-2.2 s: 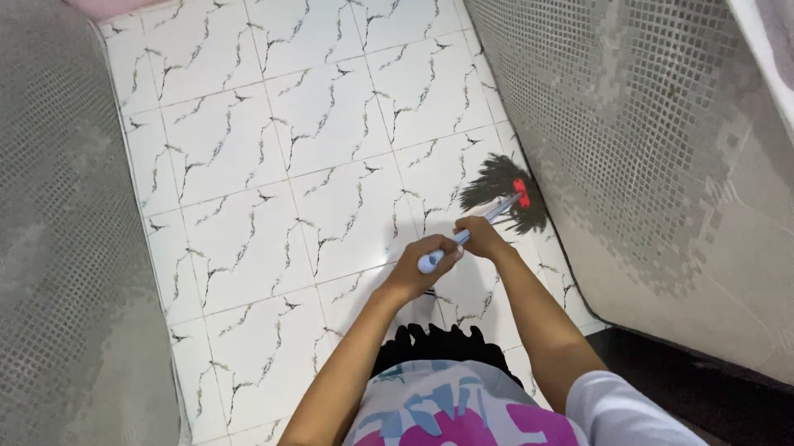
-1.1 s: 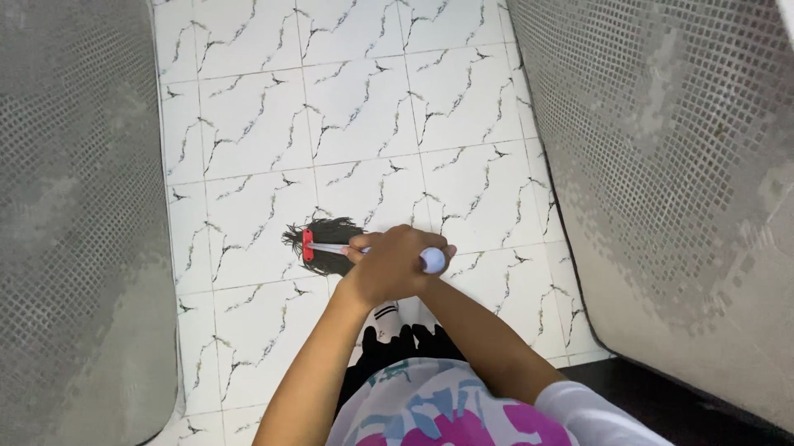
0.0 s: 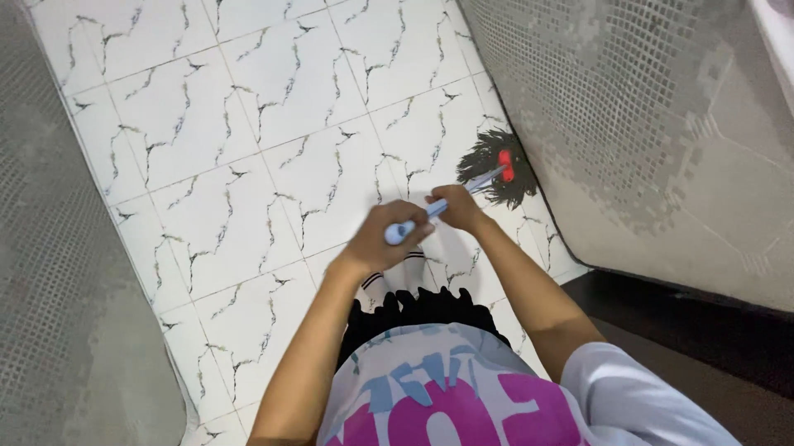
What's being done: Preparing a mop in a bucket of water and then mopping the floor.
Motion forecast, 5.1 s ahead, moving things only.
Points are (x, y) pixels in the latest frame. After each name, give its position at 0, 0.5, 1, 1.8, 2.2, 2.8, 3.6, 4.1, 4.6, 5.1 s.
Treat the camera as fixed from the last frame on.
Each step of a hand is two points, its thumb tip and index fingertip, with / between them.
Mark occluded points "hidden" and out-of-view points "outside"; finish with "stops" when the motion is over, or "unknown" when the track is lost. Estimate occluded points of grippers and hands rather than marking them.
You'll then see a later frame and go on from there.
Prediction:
string mop with light blue handle and red clamp: (481, 182) (329, 265) (309, 274) (533, 231) (467, 291) (347, 365) (500, 283) (495, 289) (356, 403) (354, 408)
left hand: (431, 230)/(423, 229) (362, 248)/(340, 269) (429, 264)/(406, 275) (519, 299)/(515, 300) (455, 343)/(445, 358) (469, 367)/(447, 386) (495, 343)/(477, 355) (464, 350)/(459, 356) (466, 415)/(441, 435) outside
right hand: (427, 203)/(436, 206) (312, 243)/(304, 246) (321, 264)/(341, 266) (478, 249)/(494, 251) (408, 294)/(410, 296) (350, 351)/(369, 347) (451, 291)/(455, 286) (437, 292)/(445, 293) (358, 379)/(359, 379) (372, 375)/(363, 377)

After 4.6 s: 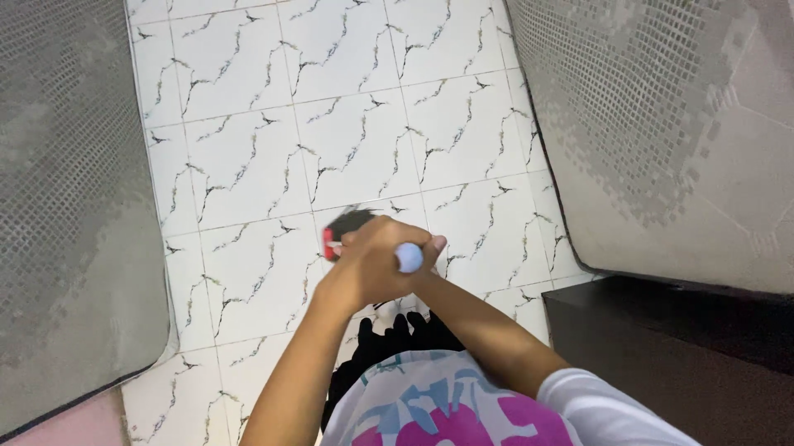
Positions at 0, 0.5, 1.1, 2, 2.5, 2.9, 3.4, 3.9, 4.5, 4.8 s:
string mop with light blue handle and red clamp: (339, 244) (336, 250) (521, 249) (456, 320) (368, 355) (448, 374) (548, 311) (484, 334) (362, 373) (408, 372)
left hand: (442, 245)/(415, 267) (442, 274)/(408, 283) (506, 281)/(481, 289) (491, 380)/(474, 397) (495, 385)/(471, 392) (512, 421)/(486, 428) (524, 373)/(511, 375) (455, 382)/(441, 392) (491, 391)/(467, 400) (530, 433)/(496, 436)
right hand: (345, 244)/(345, 251) (359, 252)/(349, 257) (465, 260)/(470, 257) (411, 326)/(406, 314) (380, 353)/(380, 337) (422, 353)/(423, 338) (498, 307)/(504, 308) (426, 325)/(424, 323) (379, 361)/(381, 346) (413, 369)/(406, 360)

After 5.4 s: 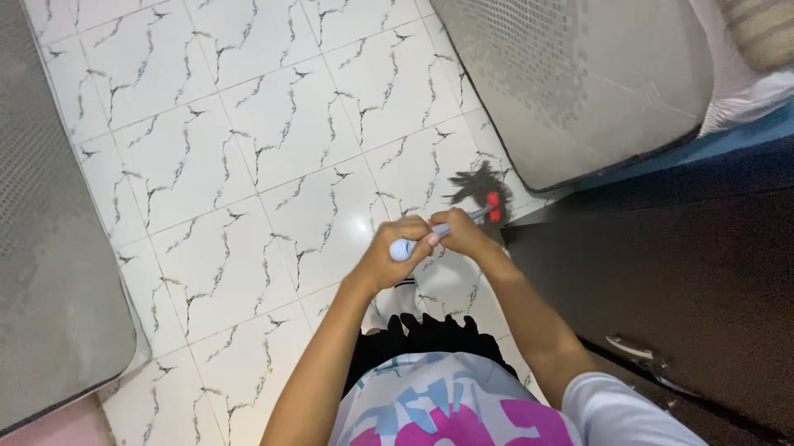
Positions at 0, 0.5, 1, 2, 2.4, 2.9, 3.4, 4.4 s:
string mop with light blue handle and red clamp: (476, 214) (487, 206) (503, 197) (503, 200) (461, 203) (343, 285) (226, 391) (448, 308)
left hand: (437, 239)/(428, 253) (441, 186)/(432, 212) (478, 202)/(449, 213) (443, 208)/(446, 227) (399, 206)/(397, 223) (283, 320)/(274, 340) (312, 385)/(295, 399) (440, 398)/(428, 402)
right hand: (428, 237)/(429, 228) (442, 189)/(448, 205) (456, 187)/(460, 197) (451, 202)/(459, 213) (413, 214)/(422, 217) (313, 299)/(316, 299) (247, 378)/(260, 371) (419, 320)/(428, 313)

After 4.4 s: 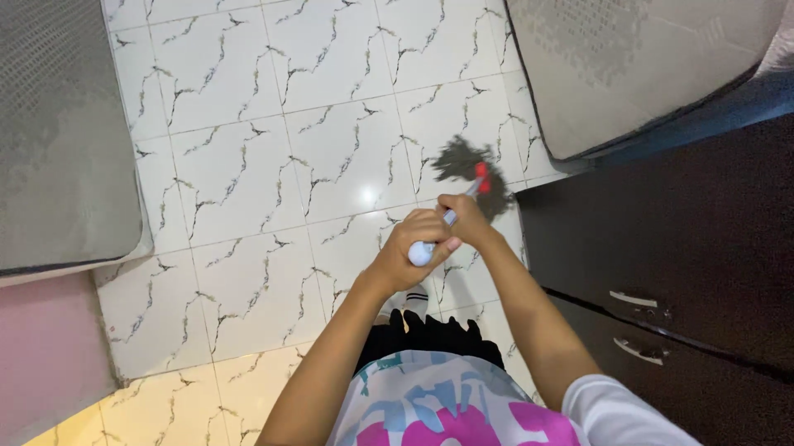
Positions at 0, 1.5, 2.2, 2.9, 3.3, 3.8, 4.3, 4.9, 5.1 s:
string mop with light blue handle and red clamp: (473, 190) (402, 237) (431, 230) (354, 228) (462, 219) (417, 251) (287, 301) (404, 281) (457, 278)
left hand: (459, 244)/(445, 250) (463, 306)/(434, 313) (399, 284)/(385, 301) (427, 298)/(398, 308) (437, 273)/(417, 284) (367, 277)/(360, 303) (399, 321)/(381, 332) (433, 366)/(404, 367) (443, 339)/(418, 342)
right hand: (435, 219)/(445, 214) (392, 268)/(395, 255) (389, 248)/(398, 247) (355, 248)/(354, 239) (421, 241)/(428, 239) (374, 261)/(371, 255) (306, 306)/(313, 298) (381, 293)/(383, 287) (418, 282)/(421, 277)

